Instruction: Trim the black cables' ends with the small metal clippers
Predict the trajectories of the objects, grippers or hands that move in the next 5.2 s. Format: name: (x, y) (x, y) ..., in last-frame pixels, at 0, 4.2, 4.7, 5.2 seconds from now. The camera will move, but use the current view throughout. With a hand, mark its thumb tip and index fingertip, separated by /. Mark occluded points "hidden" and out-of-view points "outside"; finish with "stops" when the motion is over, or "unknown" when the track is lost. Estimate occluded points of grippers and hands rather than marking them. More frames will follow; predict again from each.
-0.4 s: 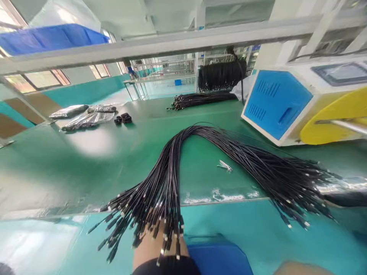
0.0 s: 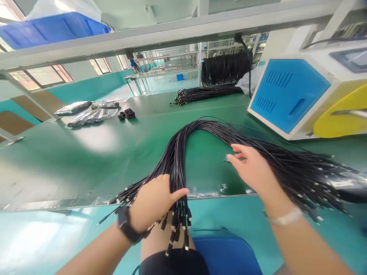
small metal nail clippers: (227, 160) (241, 217) (216, 209) (233, 207)
right hand: (227, 156)/(229, 148) (243, 213)/(232, 214) (221, 200)/(211, 207) (234, 203)/(227, 203)

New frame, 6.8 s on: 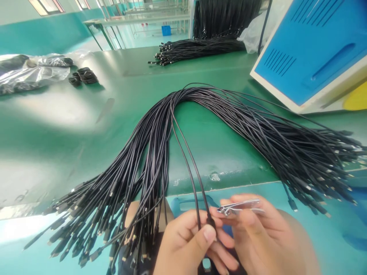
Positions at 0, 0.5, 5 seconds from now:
small metal nail clippers: (235, 207) (234, 224) (230, 218)
black cable: (194, 162) (195, 161) (211, 144)
left hand: (216, 224)/(224, 228) (210, 225)/(220, 237) (213, 231)/(221, 251)
right hand: (239, 209)/(231, 204) (227, 229)/(229, 220) (230, 216)/(220, 214)

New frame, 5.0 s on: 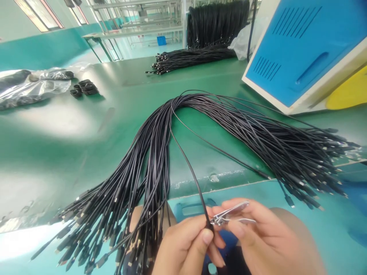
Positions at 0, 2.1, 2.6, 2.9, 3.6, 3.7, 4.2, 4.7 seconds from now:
small metal nail clippers: (228, 215) (229, 213) (198, 217) (216, 212) (220, 213) (218, 216) (213, 218) (222, 234)
black cable: (193, 174) (207, 154) stops
small bunch of black cables: hidden hidden (181, 190) (187, 193) (183, 184) (184, 183) (182, 182) (191, 185)
left hand: (214, 228)/(223, 249) (154, 221)/(149, 202) outside (198, 271)/(179, 225) (199, 209)/(194, 219) (200, 209)/(200, 209) (189, 235)/(190, 200) (214, 233)/(212, 221)
right hand: (227, 212)/(219, 211) (230, 213)/(226, 206) (195, 208)/(189, 214) (216, 206)/(207, 206) (218, 209)/(209, 207) (216, 210)/(207, 207) (212, 214)/(206, 217) (220, 238)/(215, 238)

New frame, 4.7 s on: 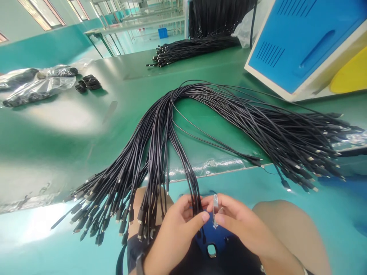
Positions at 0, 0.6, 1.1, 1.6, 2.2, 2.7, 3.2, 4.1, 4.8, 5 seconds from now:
small metal nail clippers: (216, 210) (223, 201) (225, 199) (228, 196) (228, 202) (224, 203) (221, 200) (213, 196) (209, 197) (212, 195)
black cable: hidden (193, 174) (198, 173) (201, 174) (193, 174) (193, 175) (197, 167) (220, 156) stops
small bunch of black cables: (188, 168) (185, 174) (186, 173) (189, 173) (186, 176) (185, 174) (187, 175) (188, 179) stops
left hand: (208, 210)/(208, 201) (216, 216)/(212, 216) (219, 215)/(216, 217) (212, 212)/(225, 216) (222, 219)/(223, 216) (225, 217)/(215, 221) (224, 222)/(216, 215) (206, 225)/(206, 220) (213, 215)/(210, 204) (210, 212)/(208, 206)
right hand: (213, 213)/(209, 214) (225, 204)/(222, 199) (223, 200)/(221, 199) (229, 197)/(225, 193) (228, 203)/(225, 200) (219, 202)/(218, 205) (216, 201)/(216, 200) (209, 196)/(208, 194) stops

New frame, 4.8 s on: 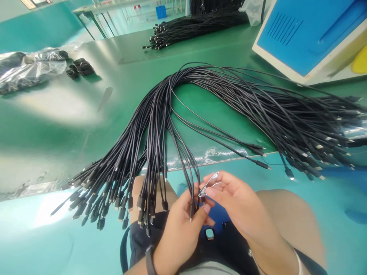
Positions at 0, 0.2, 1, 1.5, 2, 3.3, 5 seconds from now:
small metal nail clippers: (208, 186) (211, 184) (209, 181) (211, 182) (210, 183) (243, 154) (259, 211)
black cable: (193, 159) (195, 158) (188, 156) (188, 155) (187, 155) (207, 148) (207, 148)
black cable: hidden hidden hidden hidden hidden (216, 168) (229, 169)
small bunch of black cables: (187, 168) (186, 167) (176, 167) (176, 166) (175, 166) (186, 171) (184, 172)
left hand: (212, 203)/(209, 192) (209, 200)/(206, 195) (200, 199)/(204, 210) (200, 198)/(206, 210) (207, 195)/(195, 202) (205, 234)/(207, 225) (232, 230)/(236, 226)
right hand: (206, 185)/(205, 183) (207, 184)/(207, 184) (206, 183)/(205, 179) (207, 180)/(208, 180) (204, 183)/(207, 181) (234, 156)/(236, 154) (256, 213)/(251, 209)

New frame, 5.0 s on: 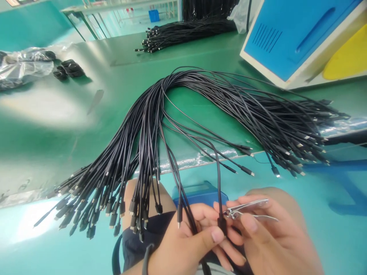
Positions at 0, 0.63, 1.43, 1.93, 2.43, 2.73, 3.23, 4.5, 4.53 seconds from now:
small metal nail clippers: (247, 209) (251, 210) (242, 198) (237, 193) (227, 167) (243, 161) (202, 191) (205, 190) (206, 190)
black cable: (218, 170) (221, 171) (209, 172) (219, 163) (210, 141) stops
black cable: hidden hidden hidden hidden (174, 175) (175, 175) (176, 171) (180, 165) (180, 165)
small bunch of black cables: (177, 174) (179, 173) (177, 172) (177, 172) (167, 175) (170, 175) (169, 174) (173, 172) (173, 172)
left hand: (222, 228)/(226, 224) (230, 240)/(229, 231) (237, 238)/(212, 229) (200, 216)/(202, 201) (185, 200)/(187, 207) (195, 206)/(193, 208) (199, 210)/(192, 212) (198, 203)/(202, 208) (198, 203)/(202, 207)

